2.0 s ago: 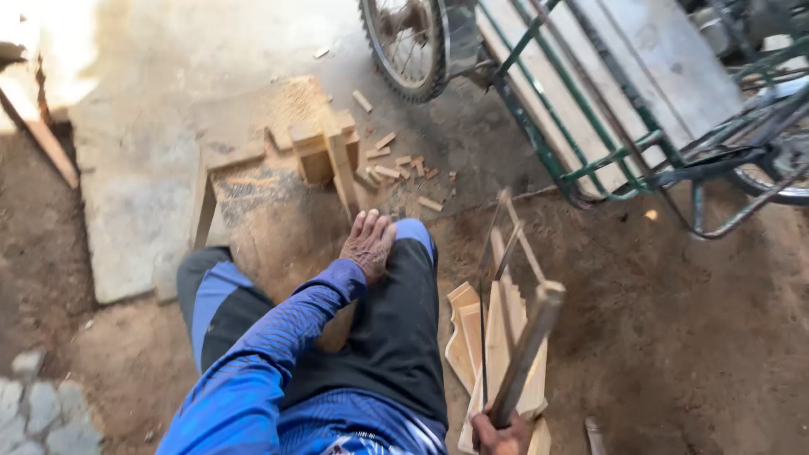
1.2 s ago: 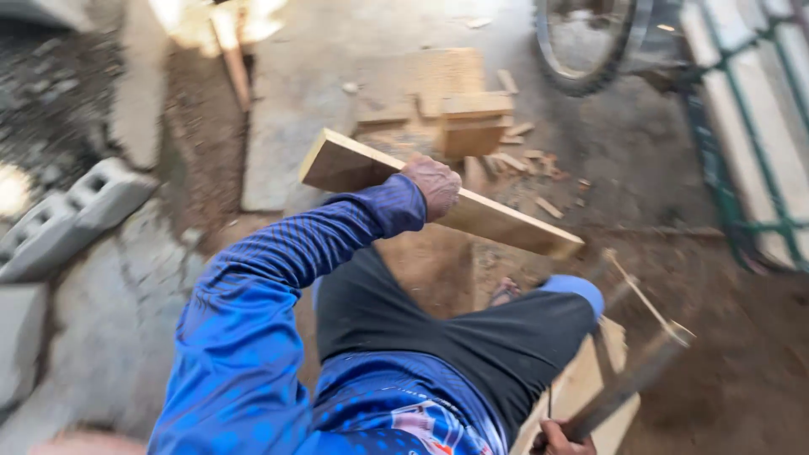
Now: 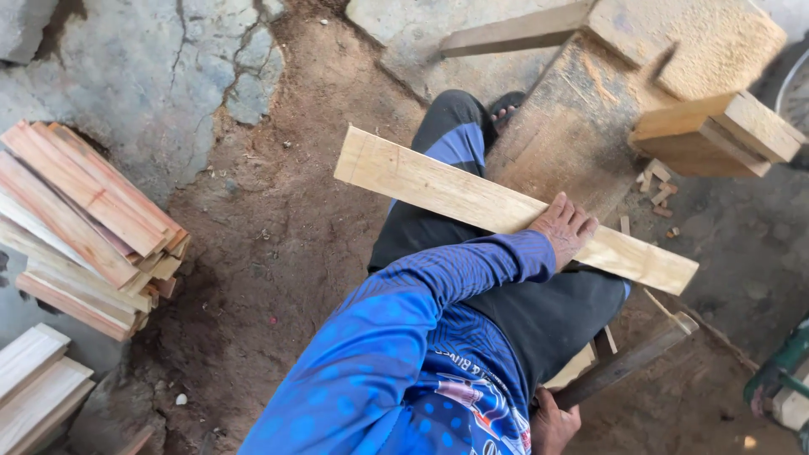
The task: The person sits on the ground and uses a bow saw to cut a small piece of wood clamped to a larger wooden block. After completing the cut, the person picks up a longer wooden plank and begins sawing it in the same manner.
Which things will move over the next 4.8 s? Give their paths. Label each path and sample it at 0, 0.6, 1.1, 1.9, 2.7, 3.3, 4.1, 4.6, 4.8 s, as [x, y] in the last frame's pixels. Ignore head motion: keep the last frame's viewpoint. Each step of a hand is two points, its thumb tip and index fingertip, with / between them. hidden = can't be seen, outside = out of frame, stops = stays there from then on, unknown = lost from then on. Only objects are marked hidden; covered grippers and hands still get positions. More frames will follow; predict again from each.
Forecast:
long light wooden plank: [516, 216] [485, 211] [731, 193] [684, 181] [550, 96] [532, 87] [566, 110] [663, 200] [661, 250]
wooden bow saw: [613, 354] [598, 379] [589, 369] [586, 378] [579, 374] [580, 373] [587, 375] [603, 373] [602, 364]
left hand: [574, 244]/[592, 217] [518, 254]/[552, 198] [717, 201]/[781, 116] [648, 194]/[702, 121] [572, 56]/[544, 44] [533, 41]/[522, 36] [571, 75]/[560, 64] [638, 281]/[650, 238] [627, 297]/[652, 248]
right hand: [538, 387]/[543, 391] [513, 385]/[513, 393] [503, 384]/[504, 393] [501, 392]/[503, 401] [495, 392]/[497, 400] [494, 391]/[499, 399] [499, 396]/[502, 403] [512, 393]/[516, 400] [509, 387]/[512, 395]

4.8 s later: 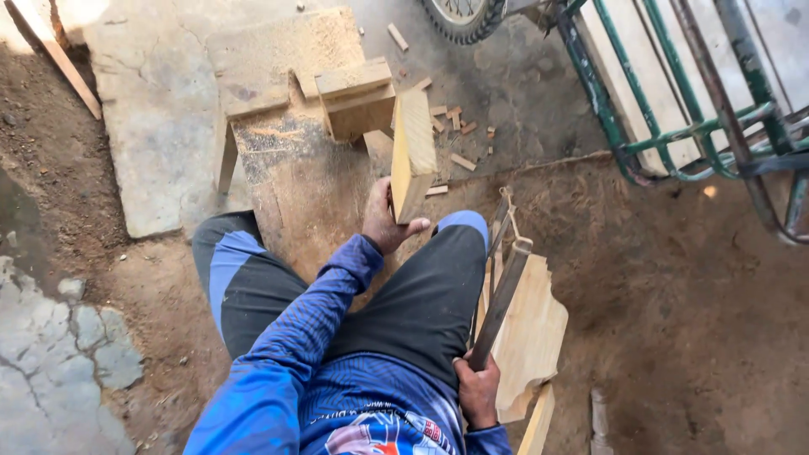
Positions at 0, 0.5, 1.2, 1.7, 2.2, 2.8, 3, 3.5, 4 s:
long light wooden plank: [408, 177] [399, 186] [383, 132] [378, 123] stops
wooden bow saw: [498, 272] [497, 278] [543, 279] [598, 178] [519, 131] [503, 125] [516, 135] [535, 177] [508, 125]
left hand: [429, 224]/[403, 181] [430, 217]/[396, 177] [412, 172]/[376, 143] [405, 154]/[378, 142] [350, 101]/[345, 98] [365, 94]/[356, 106] [367, 97]/[351, 109] stops
right hand: [457, 359]/[465, 362] [458, 363]/[466, 367] [504, 381]/[513, 373] [523, 397]/[534, 375] [455, 317]/[465, 299] [462, 301]/[448, 295] [477, 305]/[458, 311] [495, 393]/[481, 393] [463, 311]/[452, 313]

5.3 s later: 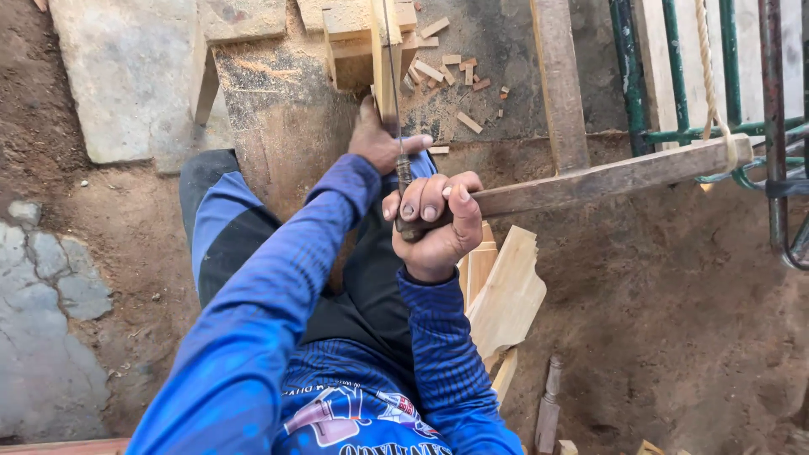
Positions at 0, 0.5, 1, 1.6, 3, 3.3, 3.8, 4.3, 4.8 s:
long light wooden plank: [387, 76] [399, 82] [399, 83] [403, 88] [396, 80] [396, 77] [405, 60] [406, 65] [402, 53]
wooden bow saw: [556, 70] [579, 140] [558, 41] [555, 29] [551, 37] [551, 29] [576, 116] outside outside
left hand: [425, 138]/[378, 93] [408, 135]/[386, 101] [412, 137]/[385, 105] [418, 138]/[380, 102] [411, 138]/[396, 107] [420, 130]/[380, 100] [422, 89]/[386, 63] [420, 98]/[388, 66] [420, 94]/[391, 53]
right hand: [465, 191]/[450, 200] [488, 357]/[476, 357] [470, 153]/[456, 164] [467, 139]/[453, 155] [467, 158]/[454, 167] [458, 144]/[447, 157] [512, 359]/[484, 364] [498, 180]/[463, 192] [498, 126]/[460, 147]

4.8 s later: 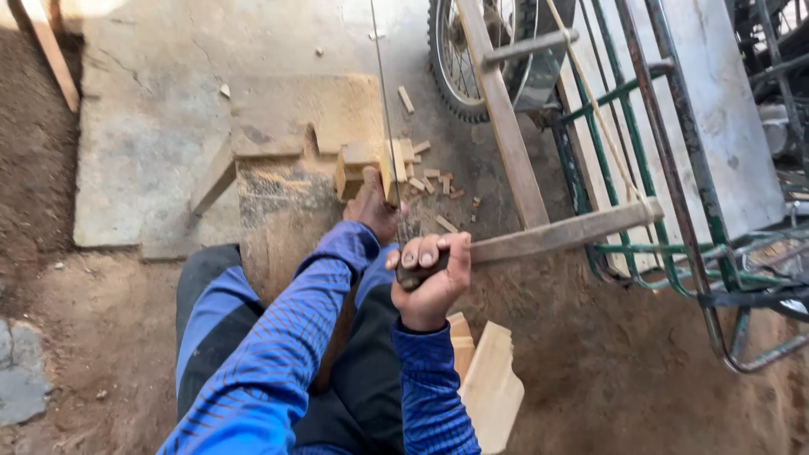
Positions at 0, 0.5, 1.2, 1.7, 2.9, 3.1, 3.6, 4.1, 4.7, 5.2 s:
long light wooden plank: [392, 174] [393, 174] [394, 175] [392, 175] [392, 172] [393, 175] [395, 181] [397, 179] [403, 188] [401, 184]
wooden bow saw: [499, 107] [500, 124] [497, 113] [523, 196] [511, 171] [505, 141] [528, 246] [521, 185] [516, 80] [511, 90]
left hand: [405, 205]/[383, 174] [406, 206]/[377, 179] [407, 208]/[378, 168] [404, 204]/[378, 176] [404, 205]/[378, 177] [404, 207]/[377, 174] [404, 209]/[375, 187] [405, 213]/[376, 184] [406, 215]/[384, 197] [414, 219]/[382, 193]
right hand: [473, 239]/[444, 253] [474, 257]/[446, 271] [470, 210]/[440, 217] [502, 410]/[467, 412] [465, 340]/[439, 342] [453, 241]/[432, 245] outside [484, 394]/[457, 401] [473, 246]/[449, 252] [465, 250]/[442, 260]

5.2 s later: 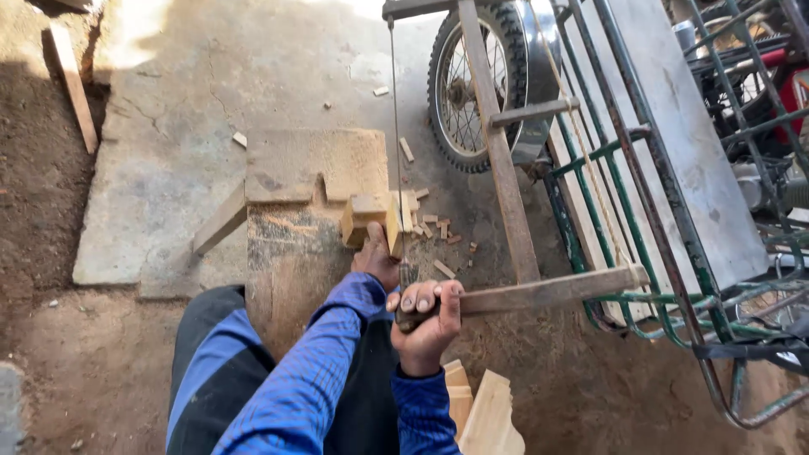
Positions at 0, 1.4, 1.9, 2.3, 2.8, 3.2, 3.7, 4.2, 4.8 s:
wooden bow saw: [499, 145] [497, 182] [505, 200] [510, 215] [521, 255] [513, 224] [496, 185] [493, 168] [497, 188]
left hand: [409, 258]/[380, 233] [405, 262]/[375, 243] [399, 271]/[381, 254] [398, 274]/[379, 253] [403, 272]/[383, 250] [403, 273]/[382, 251] [402, 272]/[382, 247] [402, 275]/[378, 248] [403, 278]/[392, 255]
right hand: [459, 287]/[438, 297] [460, 302]/[443, 320] [474, 332]/[454, 351] [482, 368]/[462, 393] outside [492, 383]/[471, 417] [479, 308]/[459, 332] [464, 253]/[442, 264] [465, 263]/[441, 285]

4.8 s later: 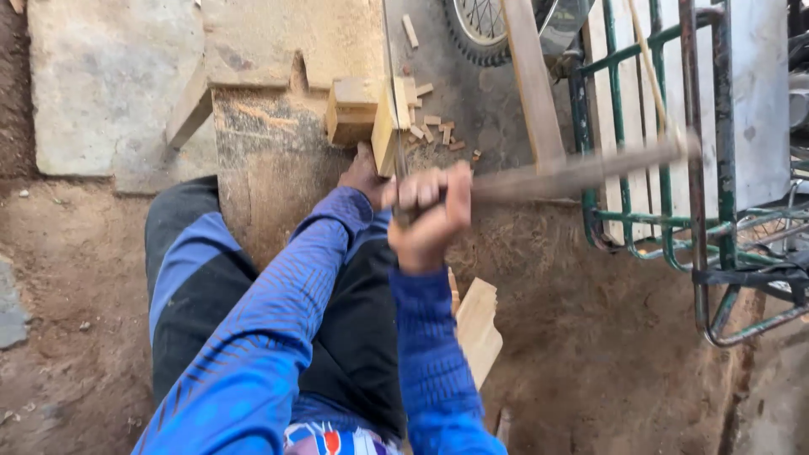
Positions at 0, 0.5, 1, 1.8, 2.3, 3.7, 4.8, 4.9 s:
wooden bow saw: [528, 70] [528, 94] [533, 122] [534, 101] [534, 129] [535, 78] [543, 215] [536, 159]
left hand: [397, 181]/[386, 155] [395, 179]/[373, 151] [396, 182]/[372, 153] [396, 177]/[375, 148] [396, 180]/[372, 149] [395, 183]/[364, 154] [405, 164]/[366, 119] [402, 160]/[371, 123]
right hand: [473, 171]/[441, 196] [482, 242]/[452, 261] [492, 293]/[465, 317] [469, 213]/[447, 238] [475, 316]/[452, 325] [460, 191]/[442, 200] [475, 427]/[461, 425] [467, 361]/[452, 373]

